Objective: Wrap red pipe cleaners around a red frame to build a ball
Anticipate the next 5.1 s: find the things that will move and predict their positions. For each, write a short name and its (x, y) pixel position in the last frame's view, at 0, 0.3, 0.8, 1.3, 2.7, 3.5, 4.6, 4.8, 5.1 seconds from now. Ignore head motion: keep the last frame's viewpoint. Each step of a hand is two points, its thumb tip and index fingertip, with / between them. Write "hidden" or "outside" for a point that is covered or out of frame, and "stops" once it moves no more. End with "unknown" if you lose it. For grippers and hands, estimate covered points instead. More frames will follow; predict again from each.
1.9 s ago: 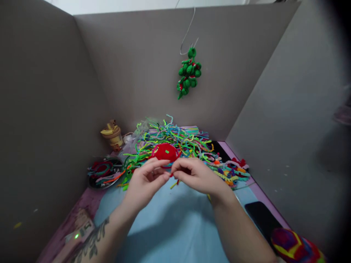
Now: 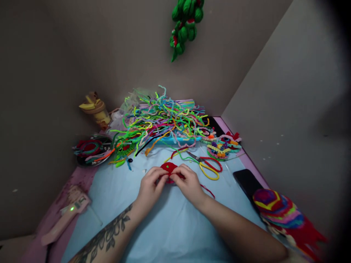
red woven pipe cleaner ball frame: (169, 170) (168, 171) (167, 171) (167, 172) (164, 171) (164, 173) (164, 174) (162, 172) (162, 172)
left hand: (167, 176)/(170, 175) (167, 178)/(169, 177) (167, 179)/(168, 178) (166, 177)/(164, 167) (166, 180)/(170, 177) (166, 179)/(169, 178) (168, 179)/(168, 181) (166, 179)/(166, 182) (165, 178)/(165, 184)
right hand: (172, 175)/(172, 178) (169, 178)/(171, 180) (171, 177)/(171, 181) (172, 175)/(167, 176) (170, 174)/(170, 180) (170, 173)/(169, 180) (167, 176)/(170, 182) (167, 180)/(168, 183) (164, 182)/(168, 183)

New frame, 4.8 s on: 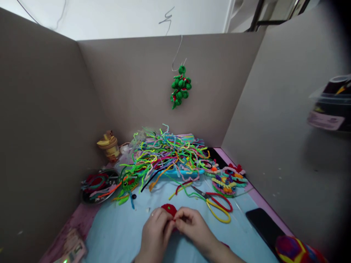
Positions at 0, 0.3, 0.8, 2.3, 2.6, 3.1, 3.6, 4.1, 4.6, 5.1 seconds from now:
right hand: (174, 220)/(176, 225) (171, 224)/(175, 225) (179, 220)/(176, 227) (180, 215)/(178, 215) (180, 216)/(179, 216) (182, 213)/(181, 213) (179, 219)/(178, 220) (176, 220)/(176, 219) (178, 218)/(175, 220) (179, 220)/(175, 222)

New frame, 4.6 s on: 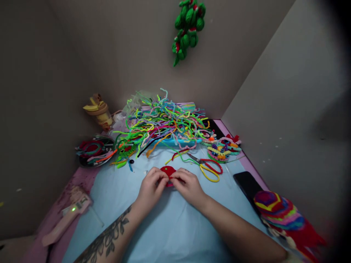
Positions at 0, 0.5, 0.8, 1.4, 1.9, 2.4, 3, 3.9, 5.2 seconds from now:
red woven pipe cleaner ball frame: (168, 173) (167, 172) (169, 169) (170, 169) (169, 172) (167, 175) (167, 174) (170, 171) (170, 163)
left hand: (166, 178)/(168, 181) (170, 180)/(168, 182) (169, 177)/(167, 178) (168, 179)/(169, 176) (171, 185)/(171, 187) (168, 185)/(169, 189) (167, 182)/(169, 185) (160, 171)/(159, 164) (164, 173)/(164, 161)
right hand: (173, 179)/(170, 181) (173, 180)/(169, 181) (171, 179)/(169, 181) (172, 179)/(170, 182) (172, 182)/(171, 183) (172, 186)/(167, 187) (174, 180)/(170, 183) (180, 167)/(178, 170) (178, 169)/(177, 170)

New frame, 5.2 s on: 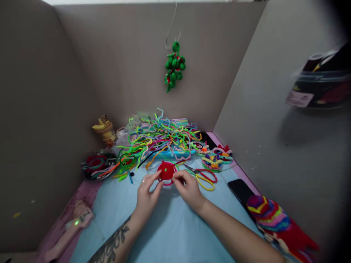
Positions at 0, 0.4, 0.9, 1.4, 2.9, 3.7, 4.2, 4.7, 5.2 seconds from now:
red woven pipe cleaner ball frame: (167, 172) (159, 151) (157, 151) (142, 145) (162, 153) (157, 152) (157, 154) (160, 157) (161, 157)
left hand: (162, 181)/(162, 170) (162, 159)/(165, 156) (159, 158)/(162, 154) (147, 152)/(148, 148) (159, 164)/(166, 157) (159, 163)/(162, 163) (158, 167)/(164, 162) (163, 170)/(169, 165) (163, 171)/(168, 167)
right hand: (174, 177)/(174, 178) (168, 156)/(169, 159) (169, 158)/(167, 156) (174, 159)/(169, 156) (169, 160)/(172, 158) (166, 161)/(168, 156) (161, 171)/(152, 168) (162, 168)/(159, 169) (163, 171)/(161, 172)

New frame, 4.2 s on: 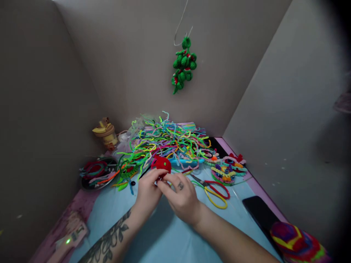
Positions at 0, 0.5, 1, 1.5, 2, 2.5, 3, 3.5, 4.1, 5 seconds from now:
red woven pipe cleaner ball frame: (162, 165) (165, 168) (166, 167) (166, 170) (165, 164) (161, 164) (162, 164) (169, 163) (166, 166) (159, 167)
left hand: (163, 180)/(169, 175) (168, 184)/(175, 178) (168, 184)/(174, 181) (172, 181)/(172, 169) (172, 182)/(170, 165) (164, 177)/(166, 167) (168, 177)/(168, 168) (164, 182)/(172, 172) (168, 176)/(166, 169) (164, 179)/(164, 176)
right hand: (166, 187)/(156, 183) (167, 181)/(164, 183) (168, 185)/(166, 186) (172, 182)/(166, 180) (176, 172)/(172, 174) (167, 192)/(157, 192) (179, 170)/(173, 169) (179, 172)/(173, 173) (178, 169)/(173, 172) (174, 175)/(167, 171)

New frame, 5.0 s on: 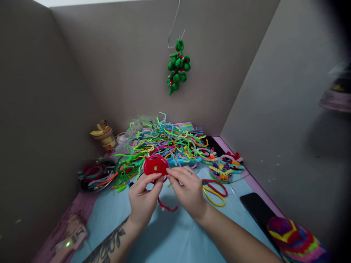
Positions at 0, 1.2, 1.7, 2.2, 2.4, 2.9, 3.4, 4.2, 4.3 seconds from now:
red woven pipe cleaner ball frame: (156, 167) (160, 168) (162, 165) (164, 167) (167, 169) (166, 170) (167, 170) (161, 169) (161, 168)
left hand: (161, 179)/(161, 176) (160, 174)/(161, 172) (161, 175)/(157, 164) (164, 178)/(162, 165) (165, 178)/(163, 166) (165, 178)/(163, 165) (165, 180)/(165, 169) (165, 179)/(166, 171) (165, 179)/(166, 173)
right hand: (170, 175)/(164, 171) (190, 159)/(187, 154) (171, 171)/(170, 171) (171, 172)/(175, 175) (174, 170)/(175, 171) (176, 167)/(175, 166) (173, 168)/(175, 171) (170, 168)/(166, 171) (170, 169)/(166, 172)

